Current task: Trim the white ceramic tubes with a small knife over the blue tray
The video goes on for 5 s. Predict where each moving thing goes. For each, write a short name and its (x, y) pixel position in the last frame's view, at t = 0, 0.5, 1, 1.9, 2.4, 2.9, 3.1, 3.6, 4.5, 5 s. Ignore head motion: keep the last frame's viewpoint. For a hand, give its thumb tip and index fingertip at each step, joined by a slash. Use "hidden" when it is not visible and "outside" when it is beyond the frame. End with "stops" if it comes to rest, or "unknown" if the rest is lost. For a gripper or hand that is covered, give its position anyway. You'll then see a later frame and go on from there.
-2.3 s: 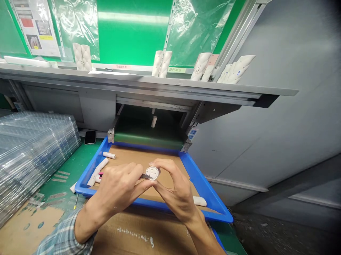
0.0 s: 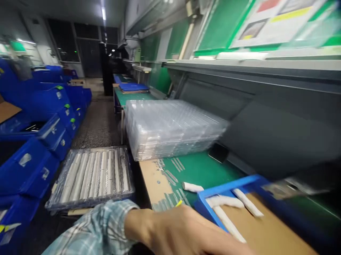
small pink-handled knife: hidden hidden (119, 181) outside outside outside outside outside outside outside
left hand: outside (129, 166)/(127, 163) (130, 181)/(128, 183) unknown

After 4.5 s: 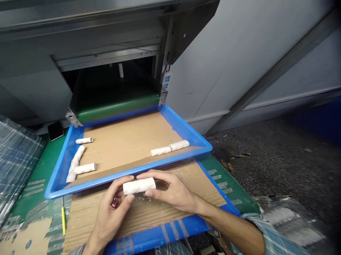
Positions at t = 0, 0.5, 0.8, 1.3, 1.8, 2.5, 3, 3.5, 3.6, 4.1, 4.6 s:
white ceramic tube: (140, 186) (141, 191) (143, 199) (112, 172) (125, 145) (123, 152) (124, 147) (121, 150) (122, 149) (121, 154) (120, 154)
small pink-handled knife: (115, 203) (118, 207) (104, 219) (61, 187) (69, 153) (78, 167) (86, 167) (89, 167) (81, 162) (83, 165) (78, 168)
left hand: (131, 194)/(131, 181) (134, 196)/(134, 184) (130, 205)/(130, 183) (71, 160)/(105, 157) (70, 141)/(92, 155) (121, 160)/(104, 163) (118, 157)/(112, 164) (124, 158)/(110, 154) (122, 159)/(107, 154) (125, 159)/(108, 158) (120, 162)/(108, 160)
right hand: (144, 195)/(136, 179) (141, 202)/(138, 186) (140, 214)/(139, 195) (112, 182)/(113, 174) (128, 149)/(113, 136) (130, 153)/(111, 147) (133, 149)/(114, 142) (119, 160)/(109, 147) (122, 157)/(106, 147) (126, 158)/(100, 146) (127, 157)/(98, 146)

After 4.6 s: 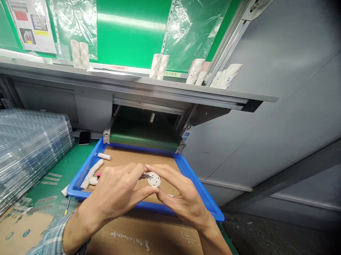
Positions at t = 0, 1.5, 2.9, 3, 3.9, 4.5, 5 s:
white ceramic tube: (153, 179) (161, 174) (160, 174) (159, 174) (156, 170) (152, 174) (152, 174)
small pink-handled knife: (123, 176) (134, 174) (135, 173) (132, 171) (132, 168) (121, 174) (119, 177)
left hand: (156, 185)/(141, 180) (149, 178)/(158, 165) (144, 171)/(151, 162) (148, 172)/(151, 162) (139, 167)/(137, 170) (155, 181)/(136, 176) (153, 181)/(134, 185)
right hand: (155, 184)/(145, 168) (158, 171)/(162, 168) (157, 172)/(159, 168) (156, 174)/(159, 167) (149, 175)/(151, 164) (149, 178)/(151, 167) (150, 177)/(150, 168)

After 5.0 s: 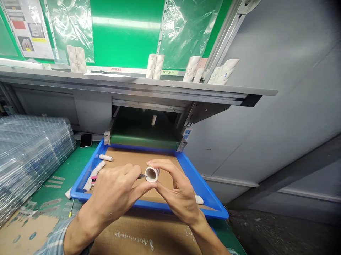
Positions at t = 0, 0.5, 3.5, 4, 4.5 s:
white ceramic tube: hidden hidden (135, 180) (155, 170) (149, 167)
small pink-handled knife: (119, 178) (138, 182) (50, 242) (120, 173) (117, 171)
left hand: (153, 181)/(135, 185) (153, 182)/(156, 168) (84, 225)/(89, 196) (145, 175)/(145, 161) (141, 171)/(144, 160)
right hand: (150, 177)/(150, 168) (160, 159)/(150, 152) (138, 187)/(130, 168) (161, 179)/(158, 166) (151, 175)/(149, 162)

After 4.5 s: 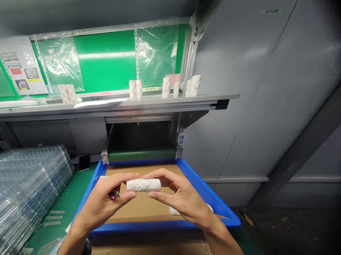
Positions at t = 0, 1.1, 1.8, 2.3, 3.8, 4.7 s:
small pink-handled knife: (113, 195) (112, 199) (112, 200) (113, 198) (107, 194) (120, 192)
left hand: (137, 191)/(139, 178) (132, 190)/(137, 175) (132, 190)/(137, 177) (132, 189)/(135, 175) (134, 188)/(129, 179) (135, 189)/(137, 182)
right hand: (146, 194)/(143, 180) (153, 188)/(140, 177) (154, 188)/(140, 176) (149, 188)/(141, 173) (146, 188)/(140, 181) (147, 191)/(141, 181)

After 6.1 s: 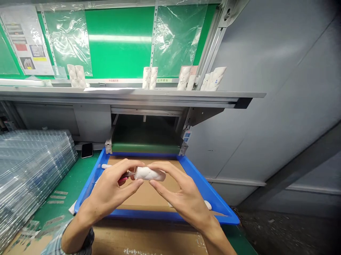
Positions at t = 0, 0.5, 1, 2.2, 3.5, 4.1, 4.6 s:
white ceramic tube: (149, 174) (150, 176) (149, 180) (146, 176) (153, 176) stops
small pink-handled knife: (123, 178) (125, 181) (120, 183) (115, 177) (128, 174) (128, 177) (128, 179)
left hand: (140, 178)/(144, 169) (138, 173)/(135, 182) (152, 187)/(137, 184) (149, 184)/(133, 178) (140, 178)/(148, 163) (140, 179)/(150, 167) (141, 177)/(148, 166)
right hand: (151, 180)/(149, 169) (148, 180)/(145, 169) (149, 183)/(147, 175) (145, 182)/(140, 169) (149, 176)/(152, 169) stops

